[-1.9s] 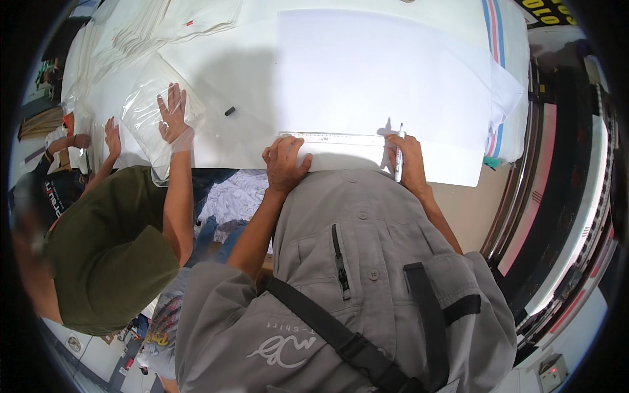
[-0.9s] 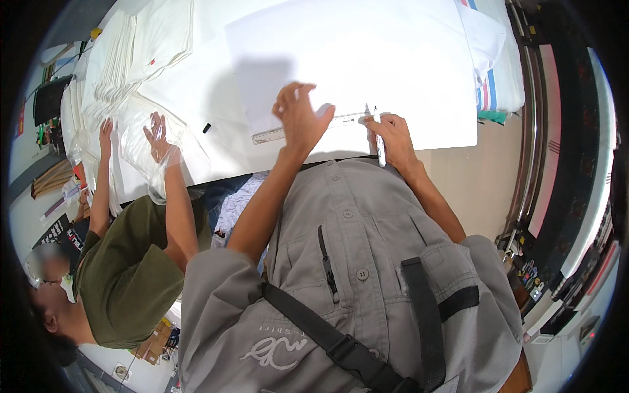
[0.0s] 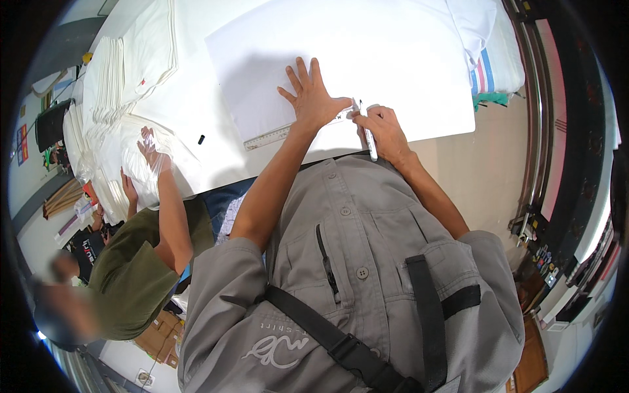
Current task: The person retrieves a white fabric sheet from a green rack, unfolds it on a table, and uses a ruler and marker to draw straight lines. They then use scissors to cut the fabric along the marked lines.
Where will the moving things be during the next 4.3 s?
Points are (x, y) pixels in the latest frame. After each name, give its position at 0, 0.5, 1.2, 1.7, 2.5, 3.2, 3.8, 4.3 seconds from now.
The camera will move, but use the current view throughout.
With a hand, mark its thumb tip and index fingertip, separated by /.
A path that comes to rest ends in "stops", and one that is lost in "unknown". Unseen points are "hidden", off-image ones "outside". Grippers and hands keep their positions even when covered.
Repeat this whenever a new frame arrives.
clear plastic ruler: (297, 129) (325, 119) (388, 103) (399, 102) stops
white marker pen: (369, 133) (392, 134) (434, 123) (442, 119) (445, 120) (480, 111) stops
right hand: (365, 131)/(355, 120) (389, 127)/(381, 116) (429, 114)/(430, 102) (439, 110)/(441, 98) (441, 108)/(445, 96) (470, 96)/(470, 94) stops

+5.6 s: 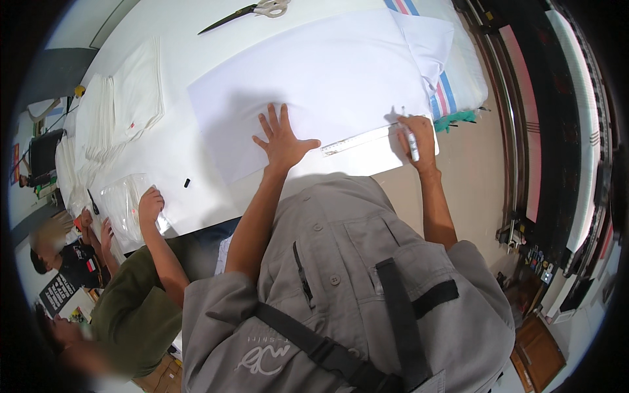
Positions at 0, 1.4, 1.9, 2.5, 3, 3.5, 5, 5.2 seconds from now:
clear plastic ruler: (364, 139) (334, 138) (318, 136) (315, 123) (311, 121) (292, 133) stops
white marker pen: (411, 140) (385, 166) (386, 134) (349, 67) (341, 63) (285, 83) (280, 91) (280, 92)
left hand: (317, 146)/(281, 107) (303, 140)/(297, 125) (269, 145)/(270, 140) (287, 169)/(282, 164) (302, 173)/(292, 169) (309, 184)/(302, 188) (311, 173)/(298, 161) (311, 174)/(298, 162)
right hand: (403, 131)/(401, 119) (367, 163)/(370, 150) (368, 127)/(373, 112) (334, 72)/(329, 56) (325, 71)/(322, 53) (278, 91)/(266, 81) (275, 98)/(261, 89) (274, 98)/(261, 90)

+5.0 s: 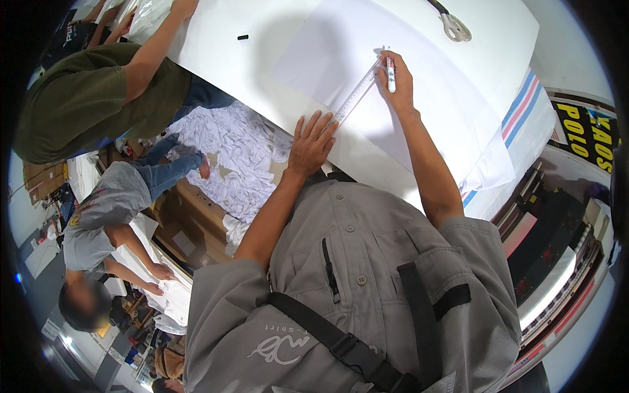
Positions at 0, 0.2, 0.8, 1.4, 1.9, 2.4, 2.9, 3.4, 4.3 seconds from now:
clear plastic ruler: (355, 95) (355, 97) (355, 95) (354, 97) (354, 96) (354, 94) (343, 107) (367, 120) (444, 168)
white marker pen: (390, 72) (389, 72) (416, 66) (404, 61) (400, 60) (407, 60) (440, 97) (482, 163) (442, 244)
left hand: (333, 140)/(336, 122) (333, 140)/(336, 123) (332, 140)/(335, 123) (332, 140)/(335, 124) (331, 140)/(335, 124) (331, 141)/(334, 123) (319, 144)/(288, 125) (336, 167)/(335, 166) (416, 205)/(410, 200)
right hand: (380, 70)/(383, 54) (380, 70)/(382, 55) (400, 58)/(400, 52) (387, 57)/(386, 58) (385, 58)/(384, 58) (391, 55)/(387, 57) (433, 84)/(426, 78) (483, 152)/(478, 143) (448, 233)/(451, 227)

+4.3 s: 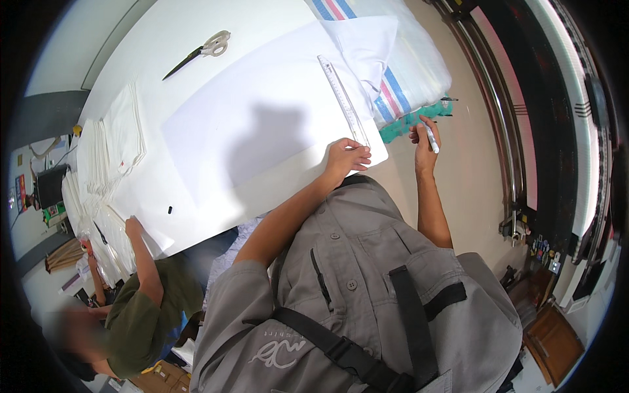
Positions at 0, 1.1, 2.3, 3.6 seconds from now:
white marker pen: (430, 136) (390, 150) stops
left hand: (367, 147)/(362, 149) (358, 154)/(360, 134) (356, 167)/(366, 147) (357, 169)/(367, 148)
right hand: (420, 124)/(418, 117) (381, 141)/(386, 127) (378, 146)/(385, 128) (378, 146)/(384, 127)

